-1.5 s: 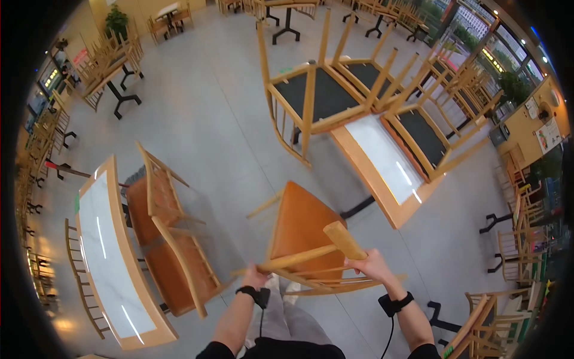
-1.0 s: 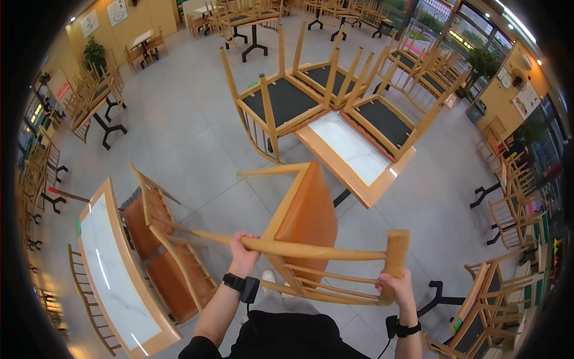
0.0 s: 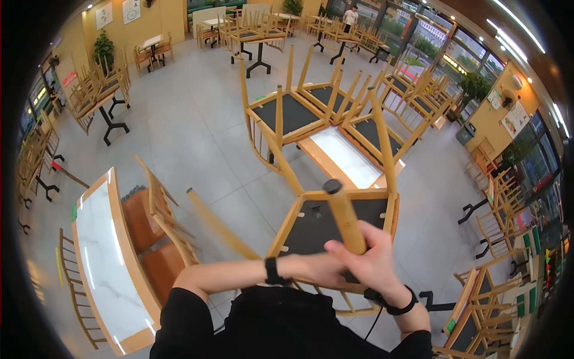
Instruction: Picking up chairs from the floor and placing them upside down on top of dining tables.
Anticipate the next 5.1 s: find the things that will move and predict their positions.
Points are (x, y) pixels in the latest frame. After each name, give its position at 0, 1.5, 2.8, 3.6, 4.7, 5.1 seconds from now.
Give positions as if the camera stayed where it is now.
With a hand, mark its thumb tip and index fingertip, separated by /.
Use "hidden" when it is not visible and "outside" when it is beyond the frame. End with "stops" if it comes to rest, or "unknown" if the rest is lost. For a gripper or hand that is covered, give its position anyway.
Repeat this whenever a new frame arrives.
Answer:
wooden chair with orange seat: (334, 229) (339, 164) (337, 157) (337, 161) stops
left hand: (347, 278)/(362, 267) (312, 113)/(301, 120) (312, 110)/(303, 115) (306, 124)/(304, 120) (277, 128)/(275, 116) (276, 129)/(273, 117)
right hand: (334, 244)/(348, 243) (379, 195)/(379, 202) (367, 182)/(366, 188) (360, 191)/(360, 194) (348, 197)/(366, 193) (346, 203)/(370, 196)

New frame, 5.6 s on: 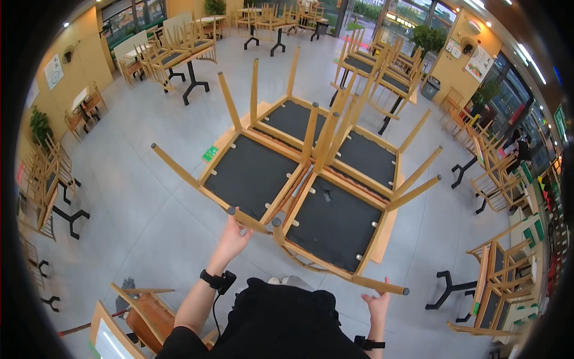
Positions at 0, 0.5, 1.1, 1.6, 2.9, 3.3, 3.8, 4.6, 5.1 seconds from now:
left hand: (251, 231)/(238, 209) (231, 240)/(213, 223) (195, 332)/(181, 328) outside (296, 357)/(297, 355) outside outside unknown
right hand: (361, 297)/(386, 279) (338, 296)/(340, 284) (267, 293)/(255, 281) (195, 336)/(189, 338) outside outside outside (183, 350)/(191, 351) (182, 355)/(192, 355)

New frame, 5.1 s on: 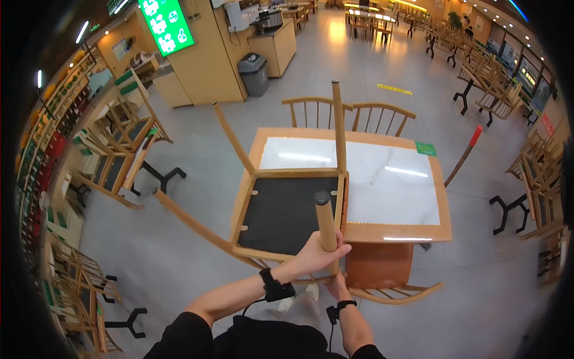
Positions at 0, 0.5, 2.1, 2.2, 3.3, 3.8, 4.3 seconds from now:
wooden chair with orange seat: (287, 214) (289, 222) stops
left hand: (351, 247)/(340, 248) (355, 281)/(354, 276) (226, 257)/(220, 250) (226, 257)/(220, 249) (224, 266)/(213, 242) (218, 272)/(211, 258) (262, 300)/(257, 295)
right hand: (338, 266)/(329, 267) (342, 287)/(353, 254) (335, 269)/(339, 270) (333, 271)/(339, 268) (330, 296)/(361, 269) (374, 309)/(390, 292) (372, 299)/(377, 290)

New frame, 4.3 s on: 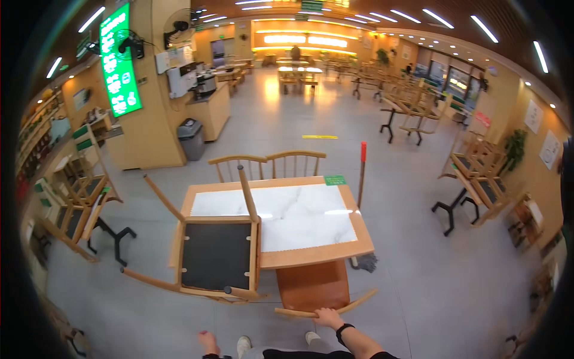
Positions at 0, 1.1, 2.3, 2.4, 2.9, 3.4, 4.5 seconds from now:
wooden chair with orange seat: (314, 287) (328, 301) (347, 336) (352, 342) (369, 346) (417, 302) (336, 257)
left hand: (210, 333)/(205, 329) outside outside outside outside outside (439, 230)/(433, 241)
right hand: (311, 320)/(316, 313) (339, 334)/(343, 327) (370, 322)/(371, 320) (384, 323)/(385, 321) (451, 315)/(451, 313) (485, 276)/(483, 273) (372, 303)/(371, 301)

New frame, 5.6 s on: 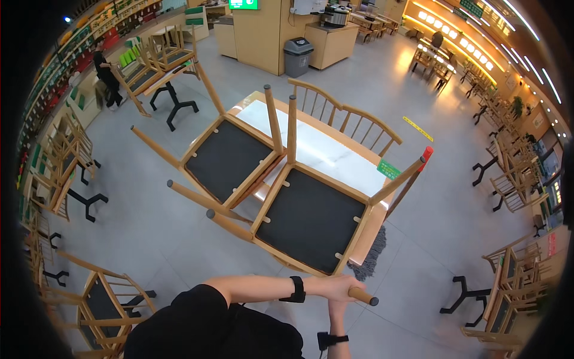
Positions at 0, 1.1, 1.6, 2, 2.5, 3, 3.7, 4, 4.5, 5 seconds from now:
wooden chair with orange seat: (227, 162) (225, 160) (224, 164) (221, 162) (224, 162) (225, 162) (221, 163) (221, 161) (215, 160) (226, 159)
wooden chair with orange seat: (310, 220) (308, 217) (311, 215) (308, 215) (319, 212) stops
left hand: (353, 298)/(355, 293) (213, 208)/(212, 199) (220, 208)/(221, 197) (220, 206)/(220, 199) (215, 207)/(216, 201) (221, 205)/(221, 201) (224, 209)/(224, 200) (216, 207)/(219, 196) (167, 161)/(166, 152) (170, 151)/(171, 141)
right hand: (329, 288)/(333, 284) (344, 270)/(347, 272) (342, 265)/(344, 269) (336, 269)/(339, 273) (358, 258)/(361, 260) (348, 264)/(353, 266) (226, 242)/(237, 226) (204, 188)/(210, 191) (213, 181)/(211, 192) (220, 211)/(232, 209)

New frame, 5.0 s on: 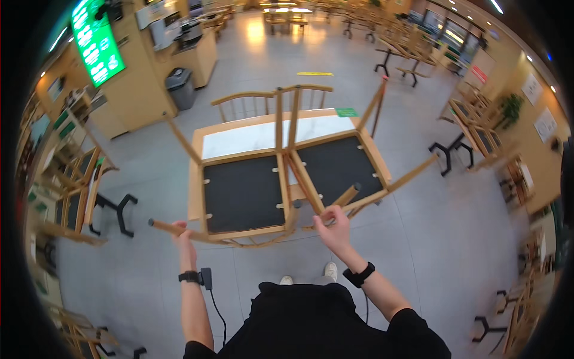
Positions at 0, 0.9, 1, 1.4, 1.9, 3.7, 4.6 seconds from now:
left hand: (190, 232)/(182, 222) (189, 225)/(182, 222) (190, 227)/(181, 222) (202, 247)/(191, 240) (300, 215)/(296, 207) (394, 224)/(393, 221) (409, 143)/(408, 142)
right hand: (315, 219)/(325, 206) (321, 202)/(331, 191) (321, 203)/(332, 191) (322, 210)/(334, 190) (324, 206)/(328, 200) (428, 227)/(429, 215) (454, 166)/(451, 164)

